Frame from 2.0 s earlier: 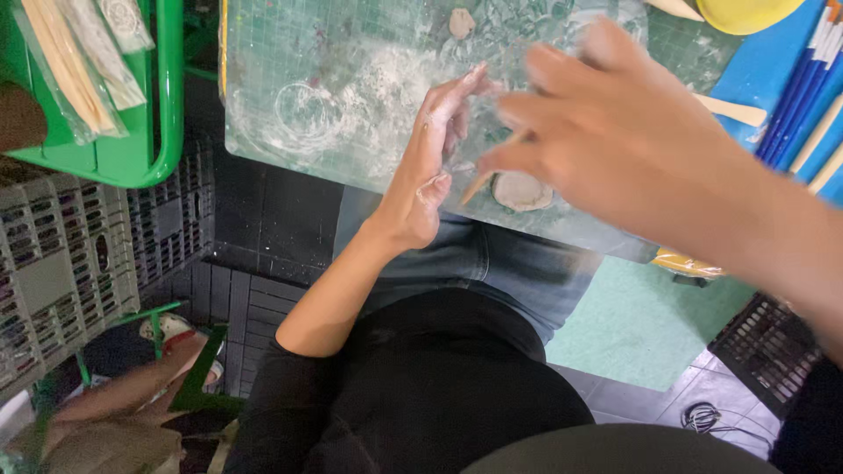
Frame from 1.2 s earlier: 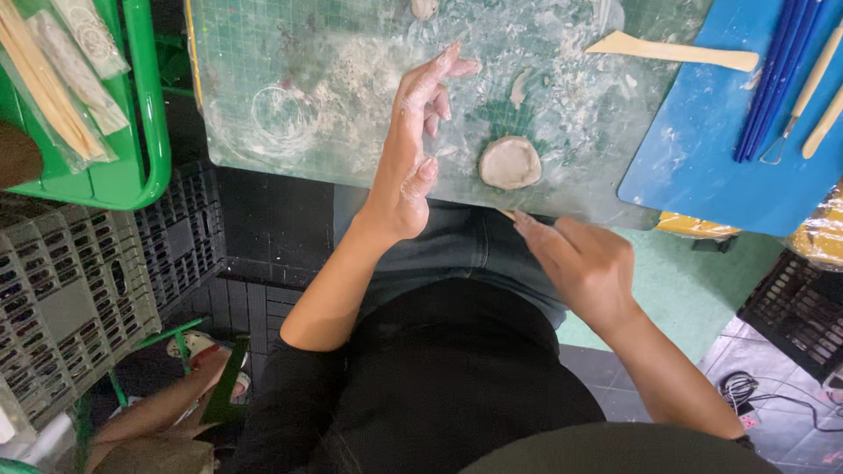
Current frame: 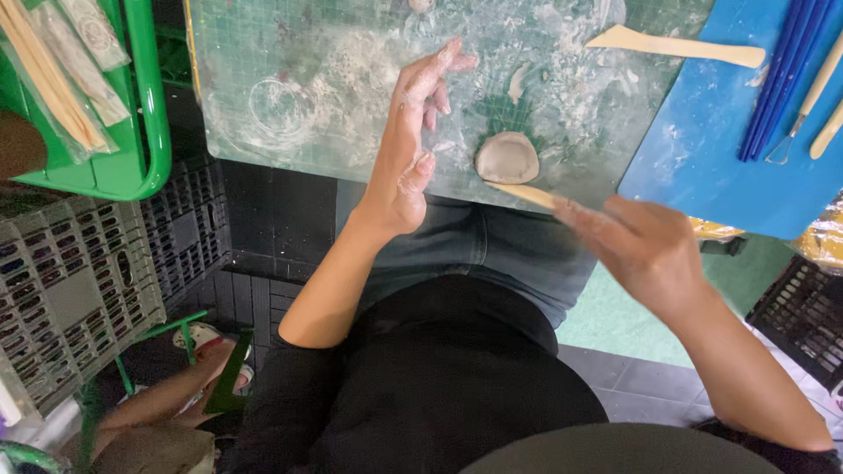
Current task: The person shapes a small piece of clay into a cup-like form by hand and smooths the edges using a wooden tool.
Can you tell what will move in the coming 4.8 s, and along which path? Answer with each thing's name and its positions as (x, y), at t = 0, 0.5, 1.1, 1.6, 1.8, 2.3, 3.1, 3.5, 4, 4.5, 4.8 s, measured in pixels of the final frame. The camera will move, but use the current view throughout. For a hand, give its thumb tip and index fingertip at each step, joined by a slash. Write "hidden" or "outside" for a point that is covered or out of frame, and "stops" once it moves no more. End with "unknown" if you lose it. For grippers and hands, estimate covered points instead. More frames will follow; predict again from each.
wooden clay modeling knife: (562, 205) (587, 177) (594, 155) (574, 221) (534, 226) (536, 229) (523, 221) (581, 224) (515, 233) (620, 229) (647, 166)
left hand: (421, 154)/(442, 59) (424, 157)/(444, 59) (465, 172)/(472, 66) (515, 203)/(538, 112) (511, 201)/(547, 114) (512, 199)/(543, 119) (517, 200)/(545, 112) (513, 197)/(542, 108) stops
right hand: (572, 231)/(560, 211) (599, 200)/(589, 184) (625, 175)/(612, 158) (574, 236)/(589, 231) (534, 240)/(541, 248) (507, 253)/(513, 258) (516, 246)/(523, 239) (549, 239)/(549, 242) (513, 251)/(527, 247) (633, 238)/(629, 228) (689, 146)/(663, 173)

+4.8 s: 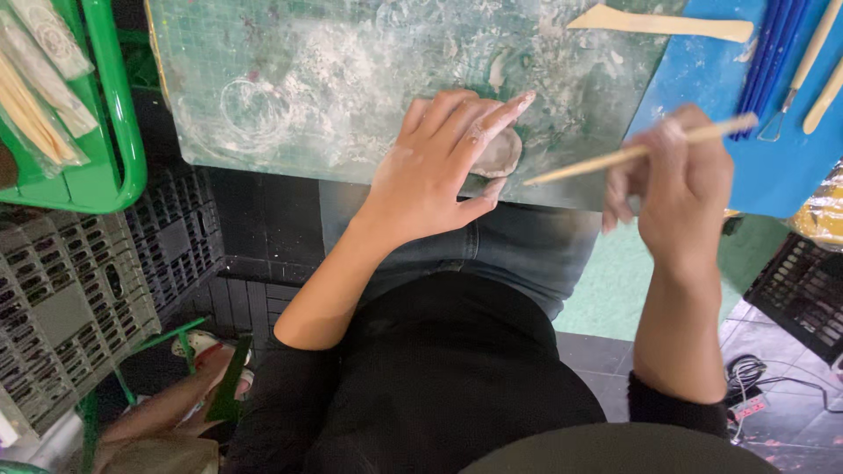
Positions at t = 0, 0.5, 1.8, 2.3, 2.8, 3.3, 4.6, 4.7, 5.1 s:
wooden clay modeling knife: (635, 153) (599, 93) (574, 219) (552, 228) (571, 229) (587, 223) (565, 229) (551, 233) (540, 232)
left hand: (497, 184)/(521, 97) (495, 187)/(511, 101) (473, 192)/(500, 136) (475, 181)/(497, 143) (473, 179)/(498, 139) (476, 181)/(502, 140) (469, 187)/(499, 139) (469, 187)/(499, 138) (471, 192)/(488, 128)
right hand: (676, 130)/(651, 159) (609, 58)/(604, 92) (581, 222)/(587, 209) (565, 230)/(568, 222) (583, 231)/(582, 214) (591, 206)/(588, 212) (561, 239)/(573, 224) (564, 245)/(573, 229) (553, 241)/(562, 224)

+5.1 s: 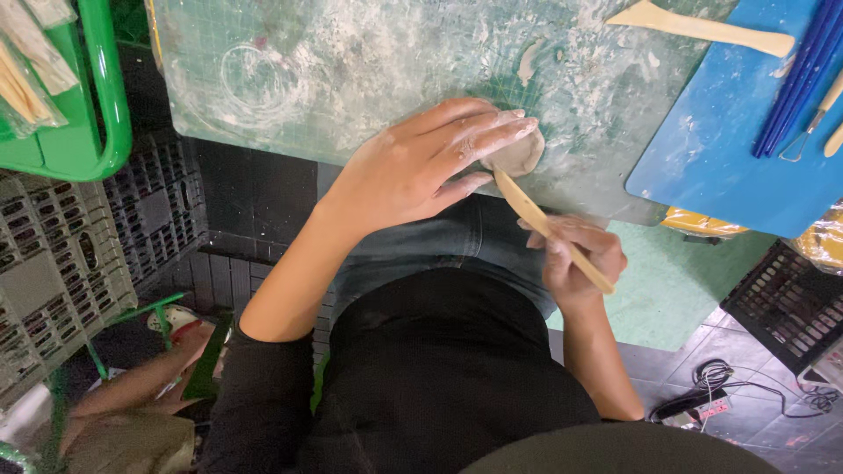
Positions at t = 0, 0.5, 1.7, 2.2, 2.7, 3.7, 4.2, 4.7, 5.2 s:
wooden clay modeling knife: (552, 233) (588, 232) (552, 231) (599, 236) (632, 201) (645, 154) (643, 86) (621, 67) (625, 66)
left hand: (487, 187)/(520, 121) (496, 198)/(529, 114) (491, 191)/(531, 114) (492, 191)/(533, 116) (526, 187)/(546, 115) (519, 176)/(551, 110) (526, 161)/(550, 110) (535, 164)/(538, 90) (531, 153)/(532, 87)
right hand: (565, 244)/(573, 227) (587, 239)/(592, 218) (560, 244)/(573, 229) (607, 235)/(616, 225) (645, 182)/(644, 195) (661, 115)/(649, 149) (651, 35)/(639, 76) (635, 19)/(622, 51) (626, 18)/(618, 42)

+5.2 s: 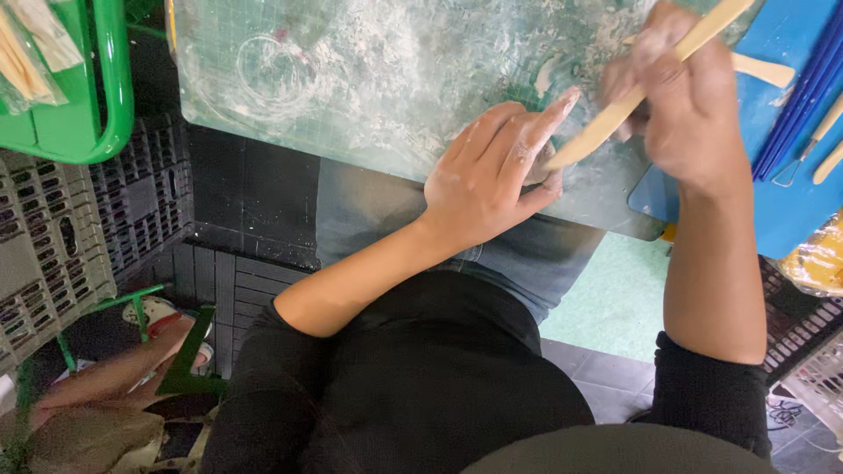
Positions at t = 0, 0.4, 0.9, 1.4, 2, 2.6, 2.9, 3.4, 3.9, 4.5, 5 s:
wooden clay modeling knife: (651, 82) (658, 81) (667, 121) (699, 93) (565, 229) (646, 231) (634, 193) (692, 129) (687, 120) (684, 147) (676, 158)
left hand: (552, 161)/(566, 95) (550, 157)/(562, 94) (561, 164)/(548, 90) (562, 168)/(557, 83) (539, 195)/(588, 84) (526, 177)/(628, 78) (532, 137)/(641, 82) (527, 137)/(647, 59) (525, 128)/(638, 37) (521, 126)/(633, 45) (529, 134)/(638, 52)
right hand: (656, 35)/(645, 57) (660, 47)/(647, 79) (688, 104)/(663, 109) (706, 90)/(686, 101) (558, 235)/(564, 235) (652, 241)/(656, 231) (669, 193)/(650, 195) (729, 102)/(696, 128) (718, 101)/(683, 126) (724, 119)/(689, 133) (695, 158)/(680, 146)

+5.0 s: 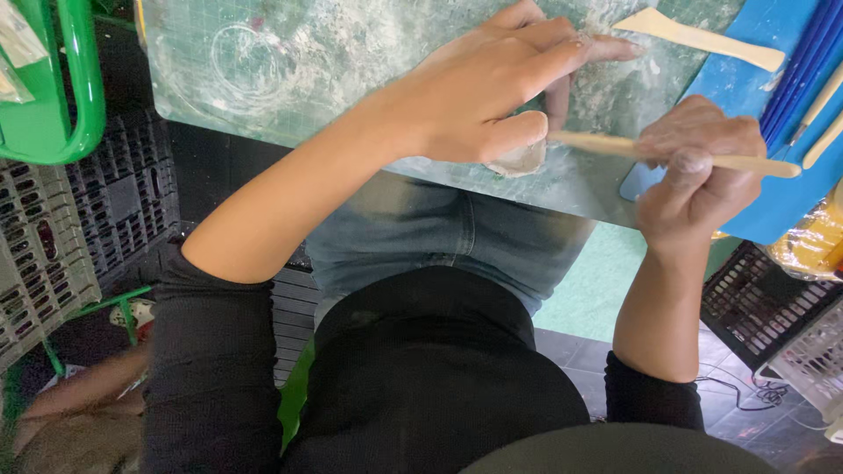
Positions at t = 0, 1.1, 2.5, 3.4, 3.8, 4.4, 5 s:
wooden clay modeling knife: (666, 153) (647, 153) (642, 165) (644, 177) (649, 154) (646, 113) (639, 66)
left hand: (519, 131)/(628, 45) (519, 122)/(617, 54) (515, 127)/(621, 57) (532, 122)/(614, 77) (535, 130)/(615, 97) (527, 142)/(630, 92) (522, 137)/(618, 27)
right hand: (686, 153)/(671, 140) (649, 155)/(642, 151) (638, 169)/(637, 158) (714, 161)/(656, 175) (710, 125)/(655, 155) (697, 79)/(650, 118) (689, 27)/(654, 59)

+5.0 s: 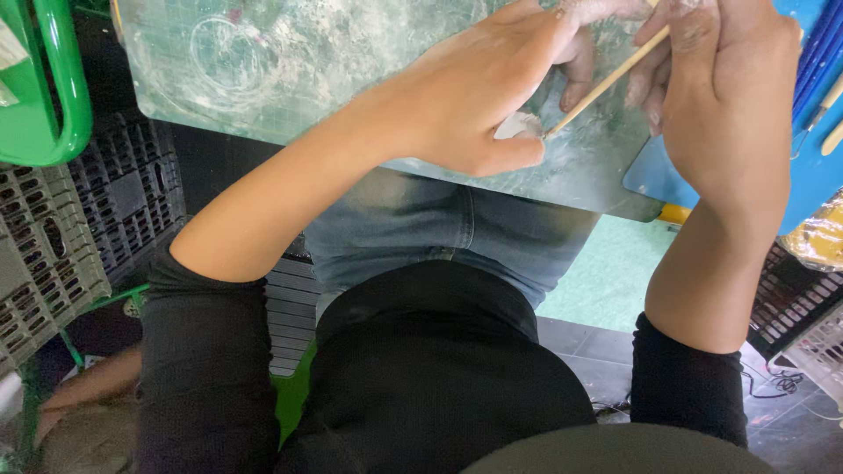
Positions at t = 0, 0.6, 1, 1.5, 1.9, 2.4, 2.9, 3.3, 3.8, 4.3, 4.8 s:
wooden clay modeling knife: (645, 50) (678, 137) (670, 147) (684, 146) (683, 150) (683, 151) (681, 153) (678, 155) (588, 224) (526, 228) (542, 240)
left hand: (521, 128)/(622, 7) (526, 174)/(554, 134) (511, 170)/(520, 141) (502, 169)/(500, 146) (485, 162)/(516, 143) (489, 148)/(493, 146) (487, 131)/(509, 135) (490, 144)/(495, 137) (487, 171)/(518, 136) (480, 155)/(525, 103) (485, 154)/(519, 109)
right hand: (700, 6)/(661, 42) (761, 136)/(695, 139) (753, 143)/(689, 145) (760, 154)/(703, 146) (759, 156)/(706, 146) (759, 159)/(705, 148) (755, 160)/(705, 148) (752, 162)/(704, 148) (607, 253)/(636, 237) (513, 259)/(541, 250) (510, 270)/(545, 256)

